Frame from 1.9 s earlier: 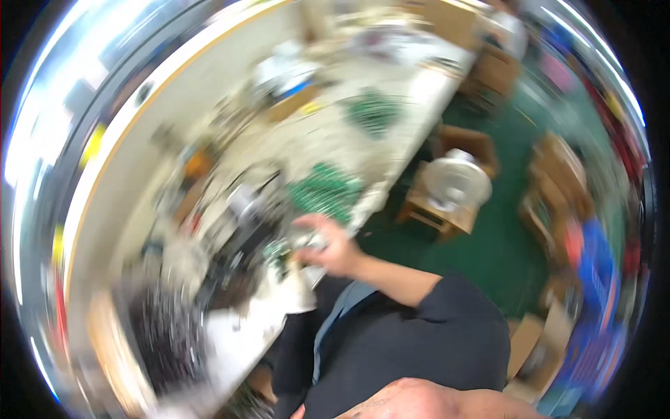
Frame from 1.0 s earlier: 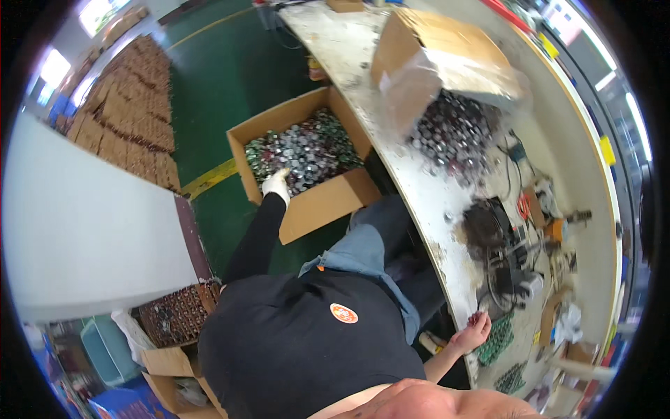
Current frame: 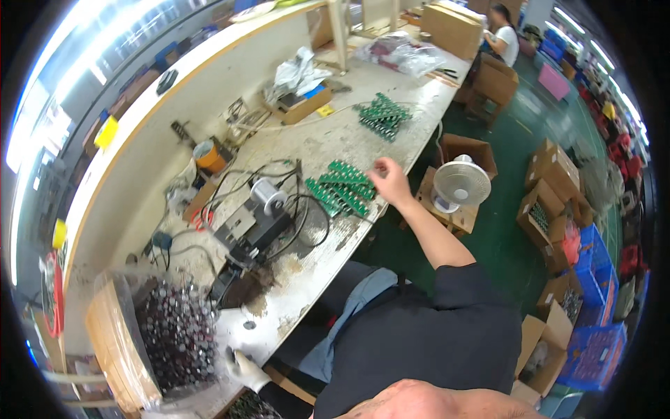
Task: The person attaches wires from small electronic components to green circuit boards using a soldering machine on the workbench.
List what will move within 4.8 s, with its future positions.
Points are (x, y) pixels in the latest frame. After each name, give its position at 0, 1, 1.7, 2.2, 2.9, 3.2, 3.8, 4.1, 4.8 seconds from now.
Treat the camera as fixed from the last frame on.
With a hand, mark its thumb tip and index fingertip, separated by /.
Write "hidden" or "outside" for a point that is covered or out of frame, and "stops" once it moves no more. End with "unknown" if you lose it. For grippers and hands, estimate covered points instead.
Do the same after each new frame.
green circuit board strip: (343, 180) (322, 207) (303, 262) (320, 277) (310, 301) (309, 299) (305, 298) (307, 299) hidden
small round silver component with wires: (230, 354) hidden (247, 330) (252, 333) hidden hidden hidden hidden hidden
left hand: (235, 353)/(229, 349) (222, 342)/(222, 336) (257, 330)/(260, 328) (272, 328)/(272, 325) (285, 301)/(290, 299) (284, 298)/(290, 296) (282, 299)/(286, 298) (284, 300)/(287, 298) (287, 300)/(287, 299)
right hand: (364, 176)/(373, 166) (333, 217)/(329, 205) (307, 276)/(307, 261) (312, 275)/(311, 266) (307, 297)/(304, 290) stops

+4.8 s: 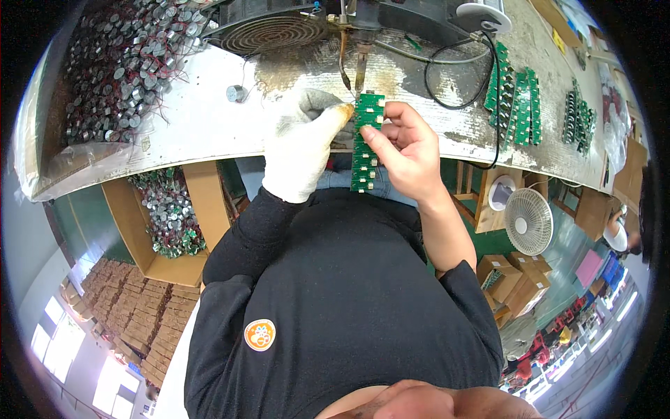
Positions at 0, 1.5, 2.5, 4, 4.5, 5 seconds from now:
green circuit board strip: hidden (381, 122) (375, 121) (364, 130) stops
left hand: (340, 111)/(337, 106) (241, 111)/(232, 108) (250, 106)/(242, 94) (339, 113)/(341, 118) (339, 106)/(340, 112) (338, 113)/(338, 112)

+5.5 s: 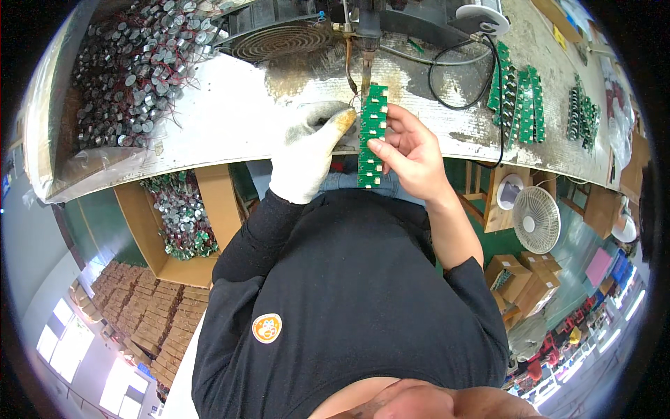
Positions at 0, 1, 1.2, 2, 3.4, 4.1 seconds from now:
green circuit board strip: (373, 136) (374, 133) (373, 134) (374, 137) (384, 125) (377, 126)
left hand: (343, 117)/(348, 112) (352, 118)/(351, 115) (353, 119)/(351, 118) (350, 121)/(348, 119) (217, 106)/(209, 106) (286, 117)/(288, 108)
right hand: (375, 145)/(375, 107) (375, 143)/(376, 104) (374, 145)/(375, 106) (375, 146)/(377, 108) (386, 126)/(391, 97) (378, 133)/(385, 98)

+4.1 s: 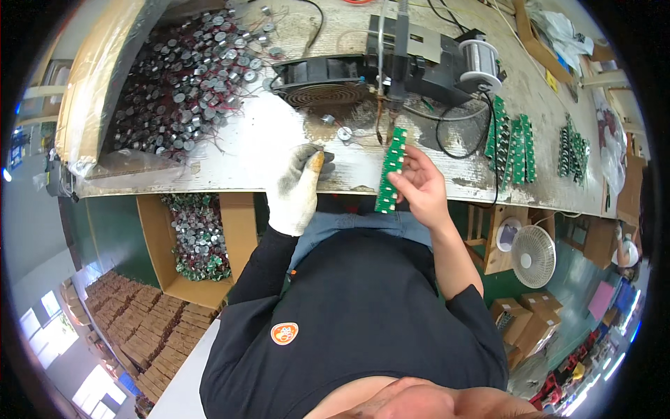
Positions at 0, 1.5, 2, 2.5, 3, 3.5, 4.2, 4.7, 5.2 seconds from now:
green circuit board strip: (392, 171) (390, 164) (386, 168) (386, 170) (387, 168) (389, 166) (386, 166) (398, 153) (395, 155)
left hand: (319, 157)/(319, 150) (369, 158)/(369, 154) (364, 155)/(361, 149) (366, 162)/(364, 157) (368, 157)/(373, 158) (366, 153)/(374, 155) (362, 155)/(360, 151) (242, 131)/(229, 122) (235, 125)/(232, 121)
right hand: (392, 176)/(399, 147) (388, 177)/(400, 141) (386, 180)/(396, 145) (386, 181)/(393, 147) (386, 181)/(395, 145) (388, 179)/(398, 142) (387, 177)/(399, 143) (397, 163)/(410, 134) (394, 164)/(407, 136)

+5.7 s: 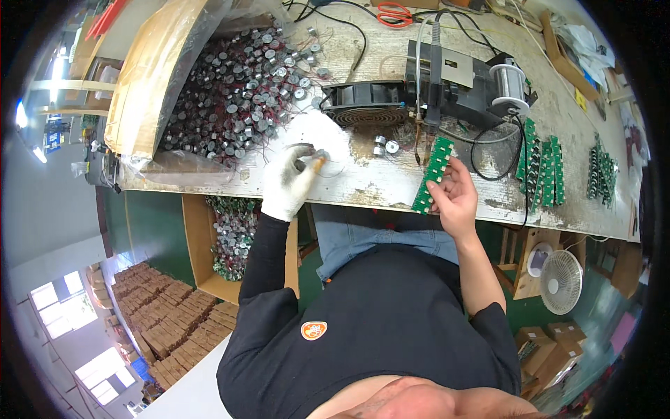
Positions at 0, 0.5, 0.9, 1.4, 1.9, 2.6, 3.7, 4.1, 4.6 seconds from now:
small round silver component with wires: (321, 156) (325, 158) (325, 157) (345, 169) (367, 171) hidden hidden hidden hidden
left hand: (319, 164)/(312, 152) (294, 162)/(279, 143) (337, 180)/(345, 160) (376, 184)/(377, 174) (403, 183)/(402, 183) (407, 179)/(407, 180) (408, 175)/(409, 173) (411, 174)/(413, 172) (407, 180)/(401, 171)

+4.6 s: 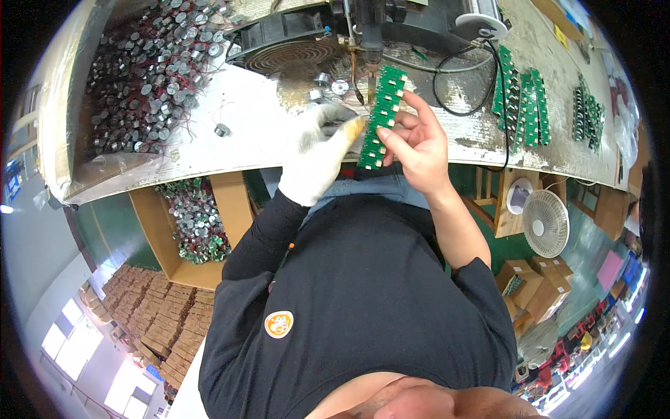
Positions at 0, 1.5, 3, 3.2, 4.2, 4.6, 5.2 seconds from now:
green circuit board strip: (382, 117) (381, 109) (388, 101) (388, 103) (389, 104) (394, 103) (396, 101)
small round silver component with wires: (222, 130) (310, 108) (317, 106) (316, 107) (316, 106) (305, 105) (305, 105)
left hand: (356, 126)/(348, 114) (316, 128)/(319, 123) (359, 122)/(363, 126) (356, 125)/(358, 127) (358, 117)/(364, 115) (307, 124)/(287, 104) (234, 70)/(227, 67)

